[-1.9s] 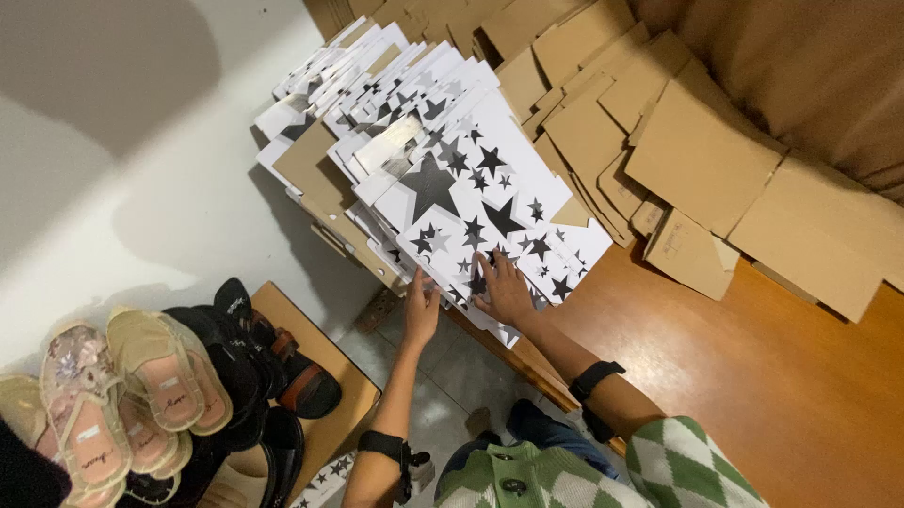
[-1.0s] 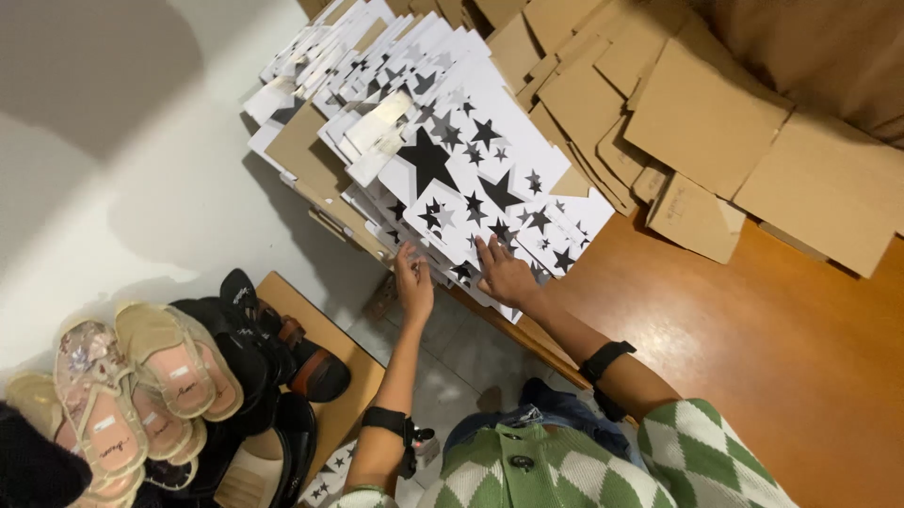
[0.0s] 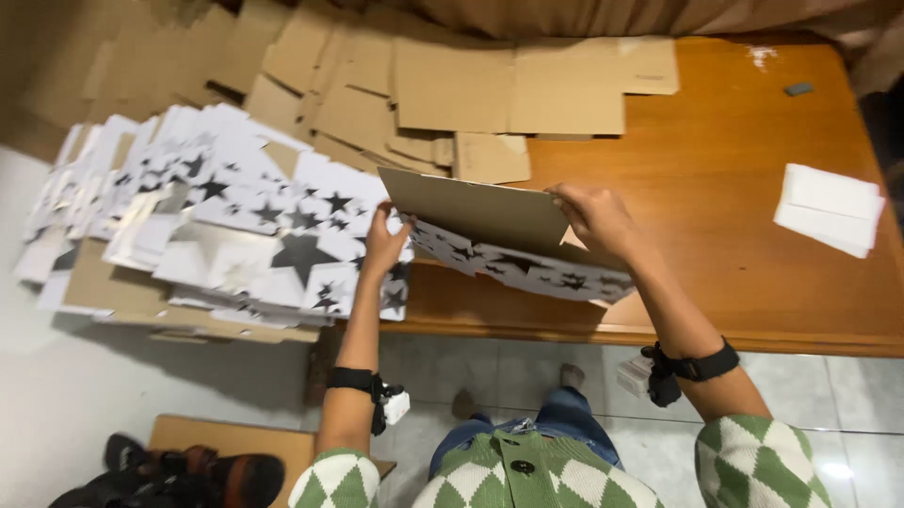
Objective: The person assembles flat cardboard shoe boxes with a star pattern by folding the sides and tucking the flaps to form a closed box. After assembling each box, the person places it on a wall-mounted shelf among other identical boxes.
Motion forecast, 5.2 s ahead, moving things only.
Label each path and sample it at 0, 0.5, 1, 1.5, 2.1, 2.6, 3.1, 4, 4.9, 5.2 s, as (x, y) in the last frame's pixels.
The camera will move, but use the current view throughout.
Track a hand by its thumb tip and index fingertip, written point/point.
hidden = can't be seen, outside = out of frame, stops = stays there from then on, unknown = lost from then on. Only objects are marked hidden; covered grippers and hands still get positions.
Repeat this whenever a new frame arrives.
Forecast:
white cardboard shoe box with black stars: (501, 237) (532, 255) (539, 267) (551, 261) (543, 273) (525, 266) (500, 275) (500, 281) (500, 282) (508, 296)
left hand: (412, 220)/(394, 196) (450, 222)/(439, 199) (471, 237)/(451, 206) (504, 241)/(512, 217) (488, 266)/(487, 247) (451, 259)/(444, 255) (433, 269)/(427, 253) (427, 271)/(428, 272) (418, 261)/(432, 264) (429, 253)/(439, 262)
right hand: (558, 203)/(550, 191) (596, 205)/(591, 193) (597, 205)/(597, 193) (594, 205)/(598, 198) (616, 219)/(629, 202) (600, 247)/(588, 236) (571, 257)/(567, 233) (565, 251)/(558, 234) (566, 247)/(560, 244) (573, 243)/(563, 247)

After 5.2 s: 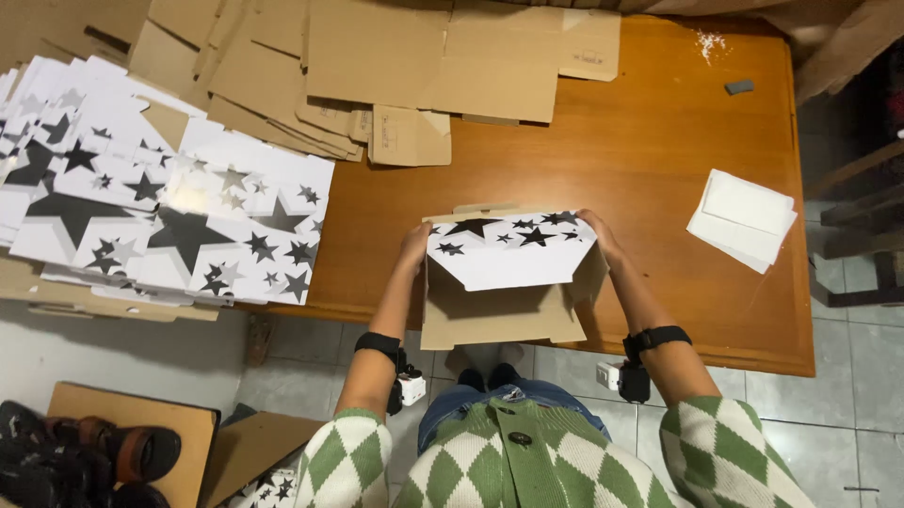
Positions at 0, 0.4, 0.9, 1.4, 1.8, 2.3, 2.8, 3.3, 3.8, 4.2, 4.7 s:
white cardboard shoe box with black stars: (508, 268) (503, 260) (507, 251) (503, 245) (504, 238) (511, 236) (514, 233) (511, 235) (511, 231) (513, 234) (510, 226)
left hand: (427, 222)/(437, 230) (412, 213)/(423, 204) (458, 236)/(436, 197) (448, 228)/(422, 201) (435, 216)/(421, 194) (420, 222)/(424, 202) (456, 231)/(436, 200) (465, 232)/(436, 200) (469, 234)/(434, 197) (458, 225)/(433, 200) (471, 233)/(478, 206)
right hand: (579, 213)/(569, 218) (566, 224)/(563, 237) (576, 217)/(565, 231) (549, 217)/(552, 188) (528, 275)/(526, 229) (552, 247)/(566, 223) (548, 242)/(564, 222) (548, 244)/(564, 226) (549, 248)/(563, 226) (547, 245)/(562, 224) (616, 199)/(637, 174)

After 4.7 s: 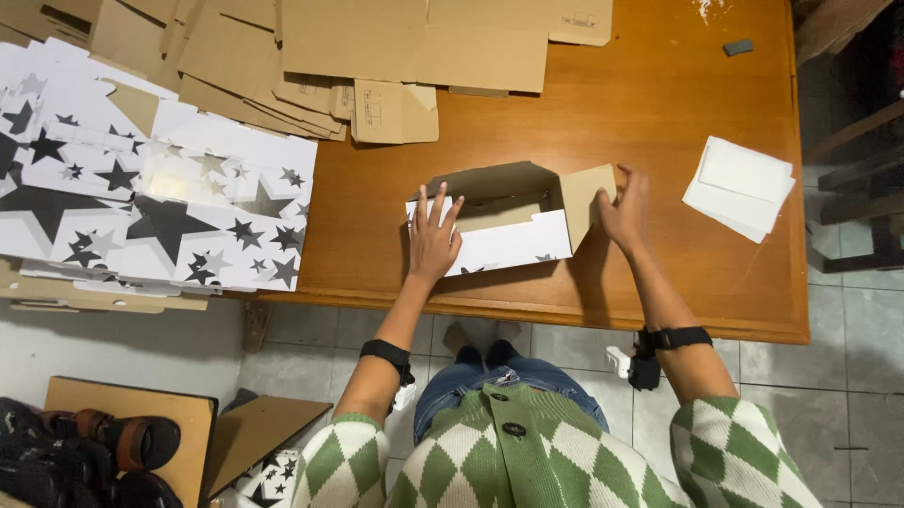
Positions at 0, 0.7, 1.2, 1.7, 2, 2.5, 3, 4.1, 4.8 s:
white cardboard shoe box with black stars: (494, 222) (490, 221) (492, 226) (487, 226) (491, 227) (495, 234) (505, 230) (504, 207) (489, 187)
left hand: (455, 229)/(461, 201) (481, 247)/(463, 236) (470, 237)/(450, 209) (443, 223)/(438, 208) (454, 226)/(423, 193) (449, 226)/(414, 200) (412, 218)/(417, 216) (457, 248)/(422, 219) (460, 231)/(450, 219)
right hand: (600, 190)/(620, 165) (538, 240)/(526, 221) (544, 233)/(541, 212) (536, 220)/(533, 208) (529, 222)/(545, 179) (534, 226)/(551, 181) (588, 194)/(573, 202) (571, 222)/(577, 178) (565, 212)/(556, 182)

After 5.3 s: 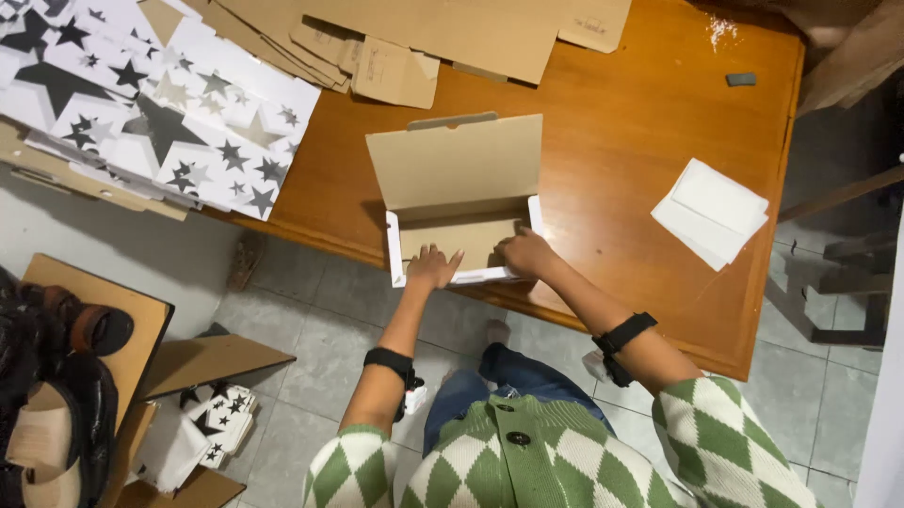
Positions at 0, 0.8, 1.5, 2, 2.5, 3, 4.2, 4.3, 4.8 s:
white cardboard shoe box with black stars: (465, 233) (473, 245) (480, 230) (473, 225) (470, 220) (471, 218) (472, 204) stops
left hand: (461, 253)/(439, 252) (435, 248)/(445, 239) (367, 187)/(388, 175) (431, 266)/(404, 226) (436, 263)/(409, 234) (437, 262)/(412, 232) (453, 254)/(452, 219) stops
right hand: (508, 258)/(502, 253) (530, 236)/(524, 223) (547, 150)/(561, 125) (526, 255)/(536, 221) (509, 251)/(525, 226) (509, 249)/(525, 229) (513, 251)/(500, 229) stops

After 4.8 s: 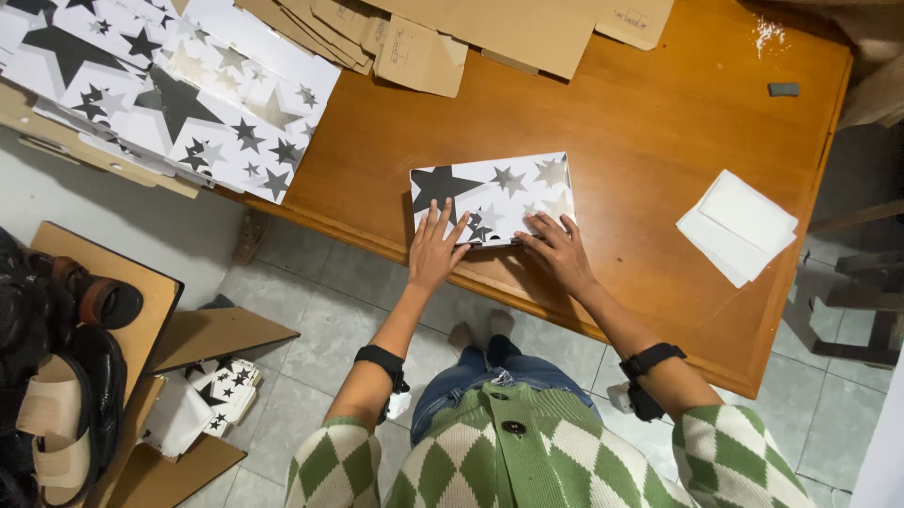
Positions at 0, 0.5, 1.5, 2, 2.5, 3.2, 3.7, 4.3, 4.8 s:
white cardboard shoe box with black stars: (492, 200) (499, 200) (495, 205) (496, 202) (498, 201) (495, 174) (503, 167) (454, 199) outside
left hand: (470, 247)/(468, 211) (500, 247)/(501, 205) (498, 249)/(498, 210) (497, 245)/(499, 208) (496, 245)/(499, 210) (417, 211)/(387, 186) (505, 240)/(465, 191) (484, 264)/(425, 244) outside
right hand: (527, 250)/(519, 232) (502, 244)/(508, 239) (509, 246)/(505, 227) (511, 242)/(507, 228) (514, 240)/(508, 225) (593, 193)/(587, 159) (590, 174)/(584, 130) (522, 234)/(503, 196) (302, 482)/(230, 450)

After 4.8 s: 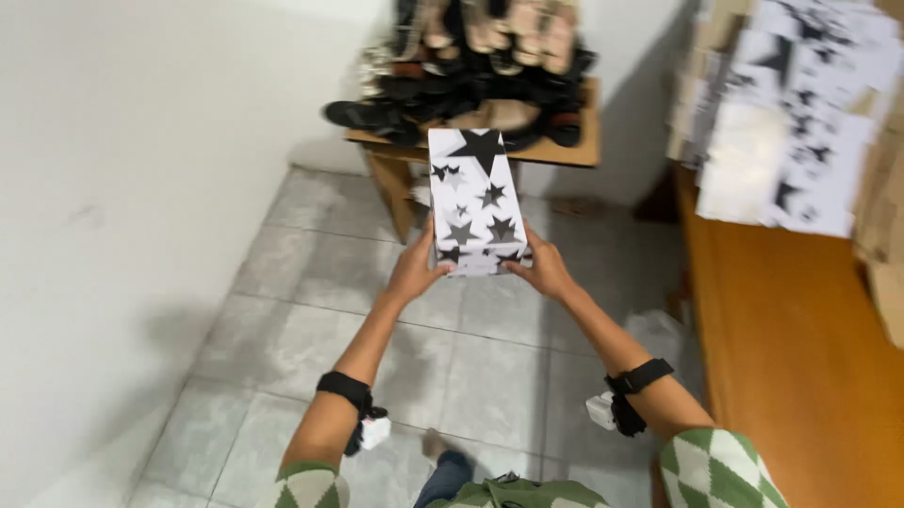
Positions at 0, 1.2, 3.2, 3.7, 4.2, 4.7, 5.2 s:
white cardboard shoe box with black stars: (476, 200) outside outside outside hidden hidden hidden
left hand: (454, 271)/(429, 209) outside outside outside (450, 168)/(458, 165) (576, 288)/(582, 290) (661, 257)/(672, 249)
right hand: (504, 267)/(519, 215) outside outside outside (521, 274)/(517, 271) (659, 408)/(655, 400) (740, 335)/(740, 316)

